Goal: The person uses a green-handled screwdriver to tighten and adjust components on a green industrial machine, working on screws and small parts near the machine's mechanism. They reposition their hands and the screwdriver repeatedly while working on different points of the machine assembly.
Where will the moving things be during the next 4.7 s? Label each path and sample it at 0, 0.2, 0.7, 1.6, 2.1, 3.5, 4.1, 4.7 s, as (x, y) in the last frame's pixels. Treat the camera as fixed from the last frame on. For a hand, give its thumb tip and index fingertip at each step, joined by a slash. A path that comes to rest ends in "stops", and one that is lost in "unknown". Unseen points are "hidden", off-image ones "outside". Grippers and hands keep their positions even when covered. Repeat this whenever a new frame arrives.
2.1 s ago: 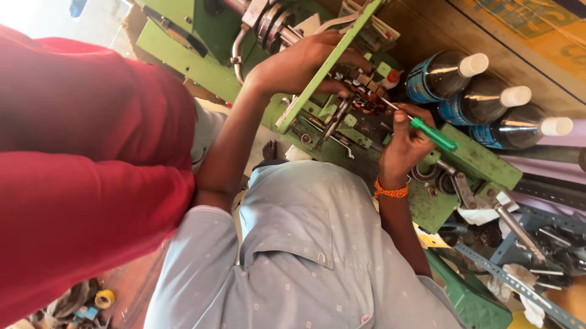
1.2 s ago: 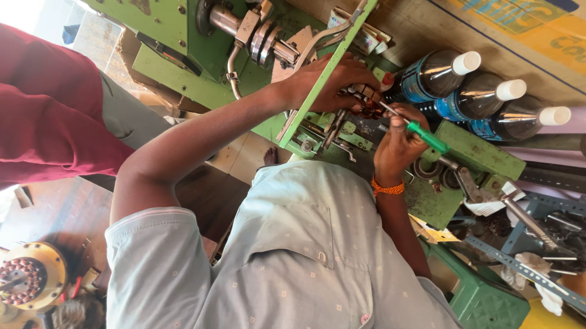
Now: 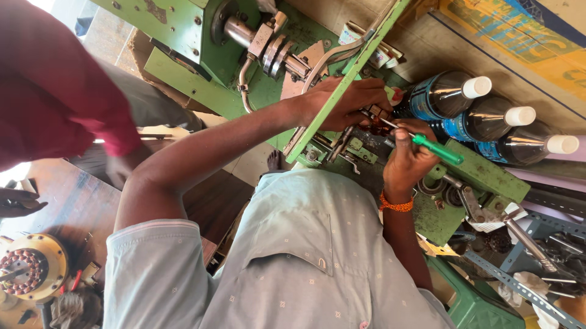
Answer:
green-handled screwdriver: (420, 140) (422, 137) (423, 147) (422, 149) (419, 149) (418, 148) (418, 150) (411, 154)

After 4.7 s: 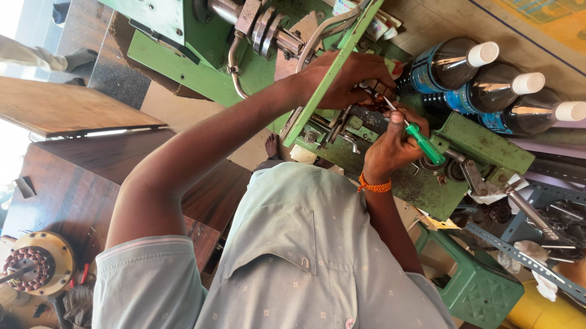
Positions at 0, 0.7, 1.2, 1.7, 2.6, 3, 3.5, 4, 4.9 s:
green-handled screwdriver: (413, 131) (410, 133) (421, 118) (423, 111) (422, 118) (416, 121) (415, 121) (418, 118) (410, 133)
right hand: (398, 112)/(401, 113) (397, 112)/(401, 112) (400, 107)/(402, 109) (402, 102)/(404, 98) (404, 104)/(402, 99) (399, 107)/(394, 101) (394, 108)/(398, 99) (398, 106)/(403, 93) (387, 116)/(392, 109)

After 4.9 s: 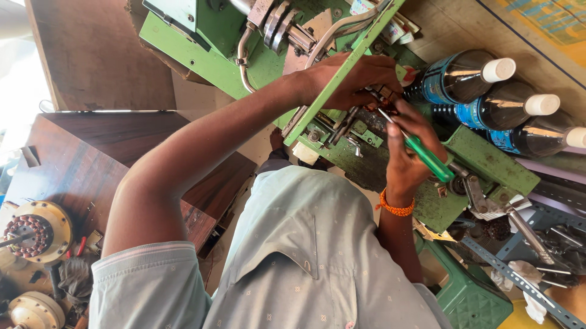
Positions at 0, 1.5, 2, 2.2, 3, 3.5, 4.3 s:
green-handled screwdriver: (414, 143) (457, 188) (428, 178) (416, 162) (412, 137) (412, 138) (427, 125)
left hand: (378, 107)/(399, 91) (373, 92)/(409, 78) (374, 95)/(412, 77) (375, 98)/(412, 72) (377, 98)/(397, 90) (380, 102)/(399, 90) (380, 102)/(399, 92)
right hand: (393, 124)/(399, 117) (450, 192)/(463, 176) (438, 179)/(424, 160) (407, 154)/(414, 143) (400, 134)/(414, 124) (401, 131)/(412, 123) (420, 125)/(420, 111)

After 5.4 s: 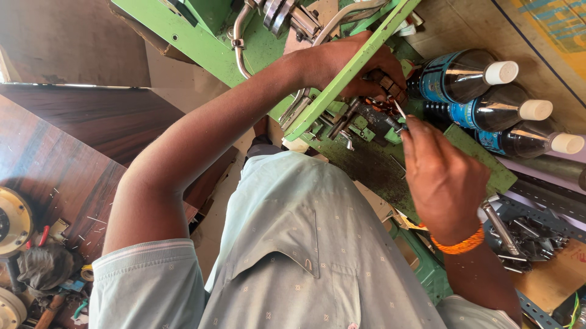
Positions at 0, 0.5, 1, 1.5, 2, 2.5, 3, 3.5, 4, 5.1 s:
green-handled screwdriver: (407, 124) (432, 139) (416, 142) (402, 138) (394, 136) (391, 135) (393, 138) (403, 130) (408, 129) (410, 131)
right hand: (405, 136)/(413, 120) (412, 136)/(431, 126) (402, 130)/(415, 119) (396, 127)/(403, 119) (391, 126)/(398, 118) (389, 123)/(391, 116) (390, 122)/(389, 117) (398, 122)/(397, 113) (393, 123)/(398, 109) (402, 122)/(405, 103)

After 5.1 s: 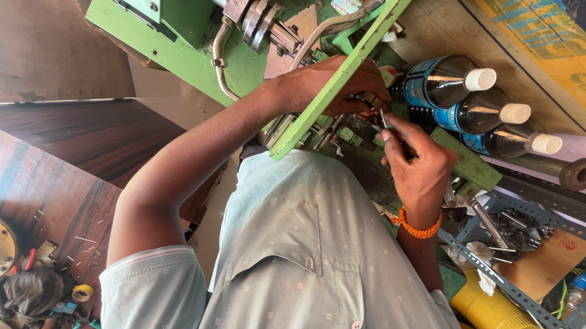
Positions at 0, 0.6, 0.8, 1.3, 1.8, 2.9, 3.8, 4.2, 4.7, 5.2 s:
right hand: (387, 133)/(389, 114) (388, 133)/(389, 116) (388, 133)/(389, 114) (394, 130)/(391, 114) (380, 126)/(385, 118) (384, 126)/(391, 118) (396, 139)/(398, 135) (385, 129)/(390, 117) stops

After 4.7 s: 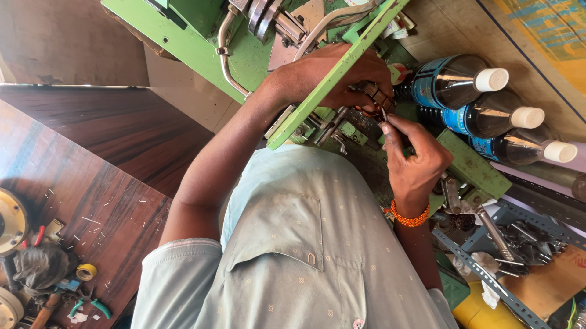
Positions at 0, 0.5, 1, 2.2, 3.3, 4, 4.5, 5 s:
green-handled screwdriver: (395, 134) (396, 130) (394, 122) (394, 140) (385, 137) (382, 141) (378, 137) (387, 138)
right hand: (385, 123)/(391, 114) (390, 125)/(395, 113) (394, 122)/(397, 116) (382, 126)/(390, 122) (378, 124)/(385, 119) (377, 124)/(382, 120) (371, 125)/(375, 120) (382, 125)/(385, 118)

